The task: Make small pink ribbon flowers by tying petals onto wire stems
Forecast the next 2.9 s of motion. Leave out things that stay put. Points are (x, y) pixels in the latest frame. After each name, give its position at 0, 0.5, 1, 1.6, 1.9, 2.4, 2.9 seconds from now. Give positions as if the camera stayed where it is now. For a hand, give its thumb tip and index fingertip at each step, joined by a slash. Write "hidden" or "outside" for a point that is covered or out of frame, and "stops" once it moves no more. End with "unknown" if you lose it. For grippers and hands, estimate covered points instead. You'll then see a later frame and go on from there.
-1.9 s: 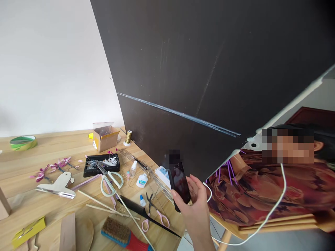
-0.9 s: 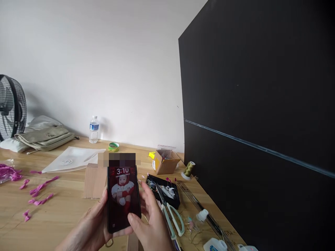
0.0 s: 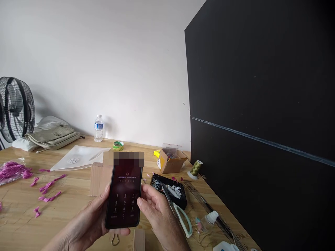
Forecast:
right hand: (136, 197)/(130, 193) (133, 202)/(131, 192) (129, 211)/(129, 186) (128, 203)/(135, 178) (125, 215)/(135, 176) (129, 198)/(138, 176) (129, 202)/(139, 179)

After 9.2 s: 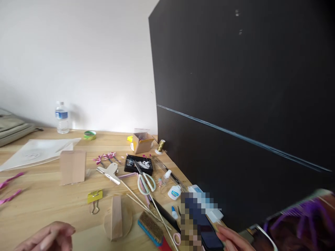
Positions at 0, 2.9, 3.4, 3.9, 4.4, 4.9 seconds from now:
pink ribbon petal on thin wire: hidden outside outside (49, 192) (79, 196) (78, 189)

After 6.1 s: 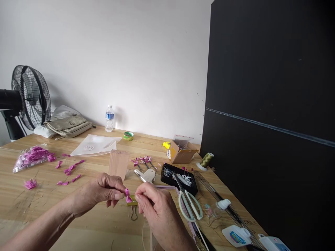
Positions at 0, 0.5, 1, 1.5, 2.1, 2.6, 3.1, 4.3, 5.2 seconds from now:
pink ribbon petal on thin wire: (128, 196) (125, 203) (125, 205) (129, 203) (129, 208) (128, 187) (131, 182) (136, 189) (138, 177)
right hand: (139, 195)/(136, 206) (134, 201)/(131, 208) (134, 203)/(131, 206) (140, 197)/(137, 208) (136, 195)/(136, 206) (127, 190)/(125, 192) (126, 193)/(126, 187) (139, 181)/(135, 182) (137, 191)/(138, 178)

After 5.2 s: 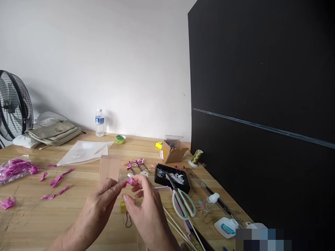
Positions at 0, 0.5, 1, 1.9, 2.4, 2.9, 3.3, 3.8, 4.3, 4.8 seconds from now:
pink ribbon petal on thin wire: (128, 182) (128, 180) (131, 178) (124, 191) (124, 191) (123, 192) (123, 192) (122, 195) (121, 191) (119, 192)
left hand: (119, 190)/(129, 184) (126, 190)/(130, 183) (126, 199)/(132, 185) (125, 191)/(125, 190) (123, 192)/(122, 193) (124, 196)/(121, 196) (122, 196)/(121, 197) (119, 195)/(123, 200) (120, 194)/(126, 198) (117, 193)/(124, 198)
right hand: (128, 197)/(129, 183) (125, 190)/(127, 188) (124, 185)/(124, 191) (126, 197)/(125, 209) (126, 197)/(126, 211) (124, 197)/(127, 207) (125, 197)/(127, 207) (126, 196)/(127, 207) (124, 195)/(125, 206) (123, 195)/(124, 207)

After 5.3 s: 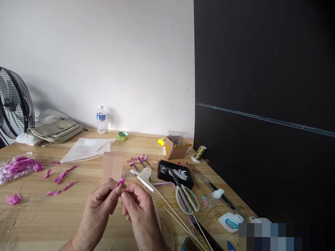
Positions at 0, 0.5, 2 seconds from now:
left hand: (124, 187)/(123, 199) (121, 186)/(125, 188) (124, 190)/(124, 196)
right hand: (122, 189)/(119, 198) (119, 191)/(117, 199) (121, 195)/(120, 206)

